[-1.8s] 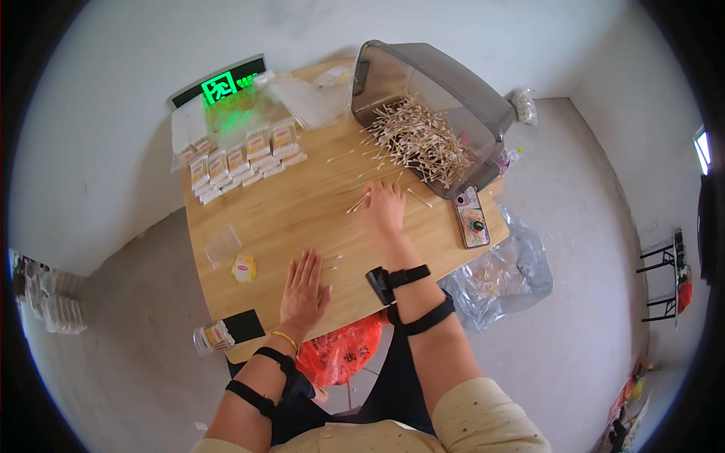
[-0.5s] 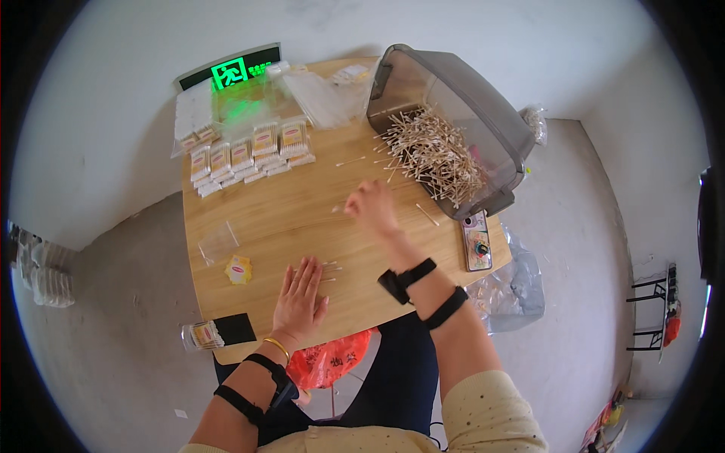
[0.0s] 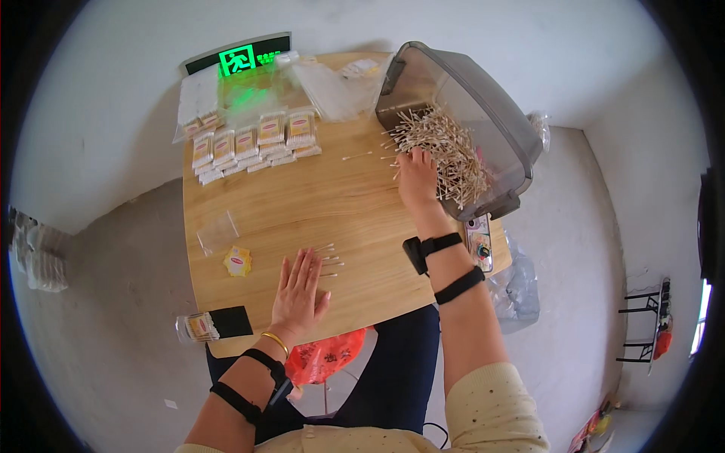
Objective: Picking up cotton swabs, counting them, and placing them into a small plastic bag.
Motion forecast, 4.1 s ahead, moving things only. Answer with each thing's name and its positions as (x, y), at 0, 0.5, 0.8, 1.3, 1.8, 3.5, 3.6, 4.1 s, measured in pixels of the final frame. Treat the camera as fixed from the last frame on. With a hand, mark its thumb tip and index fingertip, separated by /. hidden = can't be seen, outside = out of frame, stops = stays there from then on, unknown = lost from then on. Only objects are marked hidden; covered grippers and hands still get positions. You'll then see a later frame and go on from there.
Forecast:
single cotton swab: hidden hidden hidden hidden hidden (357, 157) (357, 157) (345, 170)
right hand: (401, 167)/(402, 161) (334, 209)/(337, 207) (332, 224)/(331, 220) (378, 190)/(378, 187) (393, 190)/(397, 186) (316, 221)/(317, 218) (324, 217)/(324, 210) (356, 171)/(357, 168)

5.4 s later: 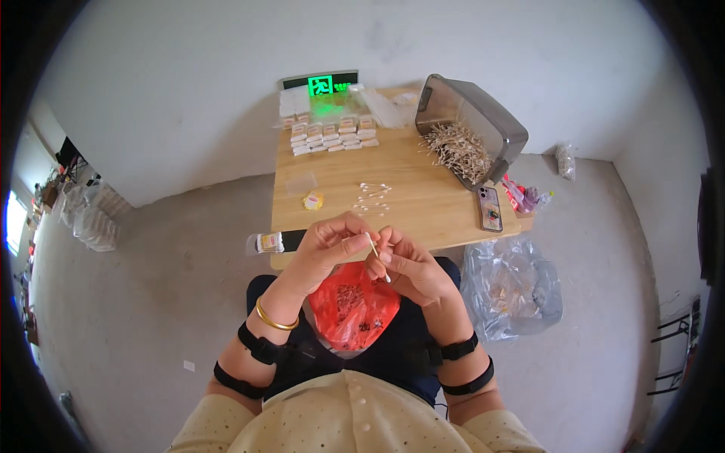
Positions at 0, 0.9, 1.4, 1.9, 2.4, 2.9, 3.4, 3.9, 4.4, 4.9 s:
single cotton swab: (378, 258) (352, 322) (356, 329) (316, 275) (338, 238) (356, 226) (371, 215) (373, 208) hidden hidden
left hand: (365, 239)/(369, 240) (329, 262)/(308, 272) (341, 280)/(346, 261) (326, 260)/(323, 254) (323, 236)/(321, 223) (342, 237)/(338, 236) (364, 227)/(360, 226) (368, 225)/(363, 204) (381, 210)/(374, 189) (388, 221)/(375, 191)
right hand: (383, 253)/(381, 247) (373, 285)/(354, 274) (372, 285)/(367, 283) (344, 263)/(338, 264) (359, 249)/(360, 249) (372, 249)/(373, 237) (394, 252)/(393, 247) (393, 240)/(393, 238) stops

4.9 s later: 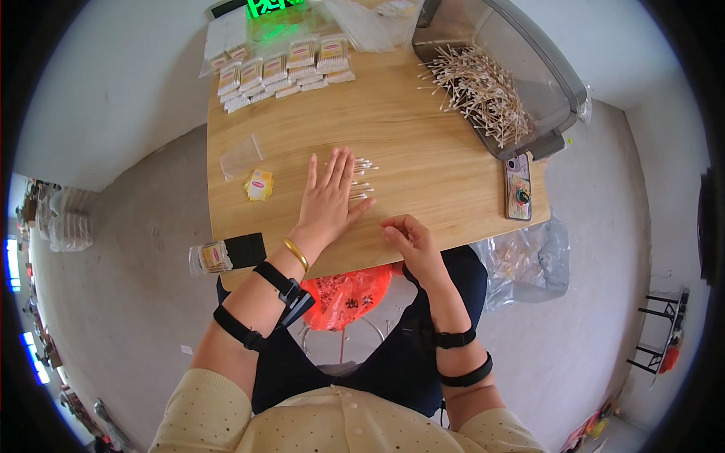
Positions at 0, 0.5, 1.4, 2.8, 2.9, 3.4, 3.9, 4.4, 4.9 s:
bunch of cotton swabs: (359, 179) (358, 176) (349, 178) (345, 183) stops
left hand: (372, 200)/(350, 154) (368, 190)/(345, 148) (338, 166)/(335, 136) (312, 188)/(311, 161) stops
right hand: (386, 229)/(383, 226) (403, 208)/(392, 202) (410, 156)/(395, 143) (348, 209)/(346, 186) (347, 207)/(346, 185) (347, 201)/(346, 182) (345, 195)/(345, 177) (348, 187)/(348, 169) (348, 198)/(353, 164)

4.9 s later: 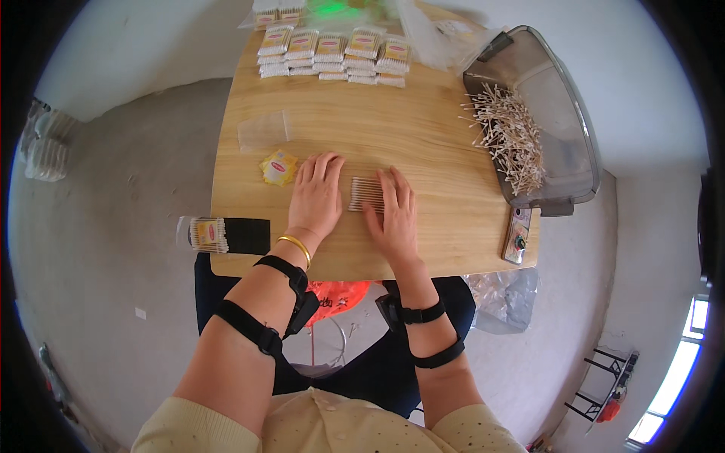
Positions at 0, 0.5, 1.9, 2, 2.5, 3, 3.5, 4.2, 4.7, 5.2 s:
bunch of cotton swabs: (367, 194) (367, 192) (271, 220) (266, 222) (246, 226) (238, 227) hidden hidden hidden hidden
left hand: (335, 186)/(340, 159) (353, 191)/(342, 158) (188, 213)/(183, 209) (195, 205)/(196, 213) (201, 205)/(216, 215) (191, 203)/(200, 221) (201, 204)/(208, 212) (354, 249)/(359, 215) (350, 260)/(358, 223) (351, 259)/(359, 222)
right hand: (366, 204)/(382, 172) (356, 212)/(383, 173) (265, 239)/(277, 199) (261, 240)/(271, 201) (246, 245)/(255, 206) unknown

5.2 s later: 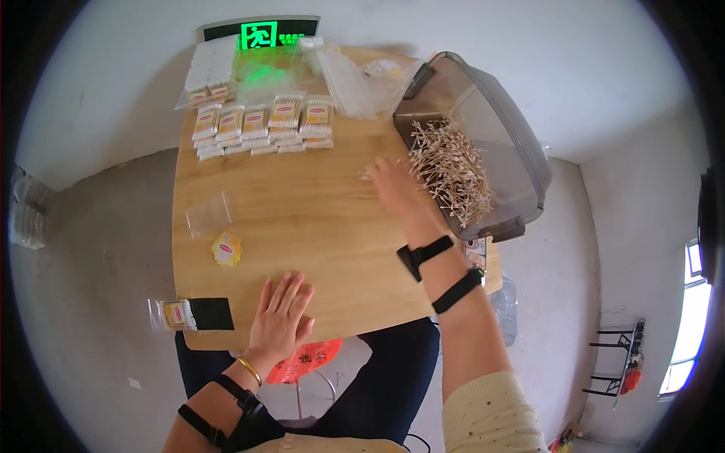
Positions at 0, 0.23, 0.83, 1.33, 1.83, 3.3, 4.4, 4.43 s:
bunch of cotton swabs: (376, 176) (309, 231) (312, 259) (307, 270) (305, 262) (300, 273) stops
left hand: (312, 321)/(313, 287) (311, 318)/(309, 285) (311, 274)/(291, 232) (306, 286)/(289, 245) (306, 280)/(290, 240) (310, 315)/(298, 273) (305, 295)/(289, 254) (306, 296)/(290, 255)
right hand: (376, 180)/(374, 175) (303, 242)/(298, 232) (331, 268)/(316, 237) (319, 282)/(317, 260) (364, 265)/(367, 262) (325, 272)/(325, 268) (332, 258)/(332, 256) (332, 258)/(332, 255)

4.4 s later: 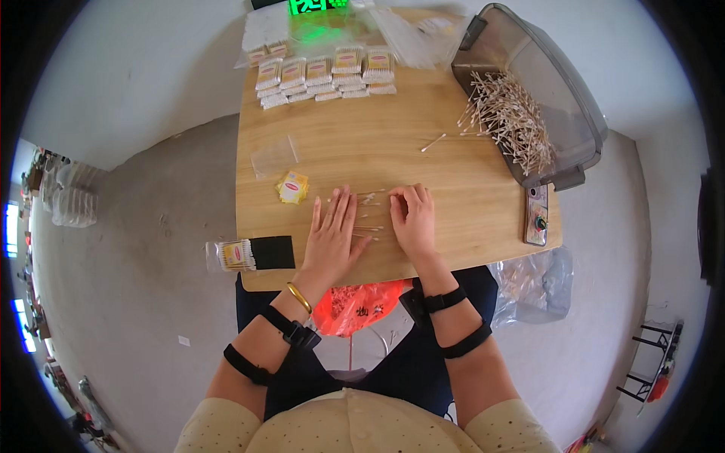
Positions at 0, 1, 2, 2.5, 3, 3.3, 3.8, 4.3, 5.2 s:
bunch of cotton swabs: (367, 215) (365, 213) (354, 202) (357, 207) stops
left hand: (368, 238)/(353, 195) (365, 237)/(354, 192) (362, 204)/(343, 166) (358, 220)/(335, 178) (325, 222)/(318, 188) (325, 224)/(327, 194) (334, 228)/(332, 196) stops
right hand: (395, 199)/(395, 196) (395, 197)/(396, 193) (367, 190)/(360, 173) (374, 208)/(375, 187) (381, 235)/(381, 221) (362, 251)/(359, 230) (360, 244)/(361, 220) (360, 227)/(360, 206) (372, 205)/(369, 200)

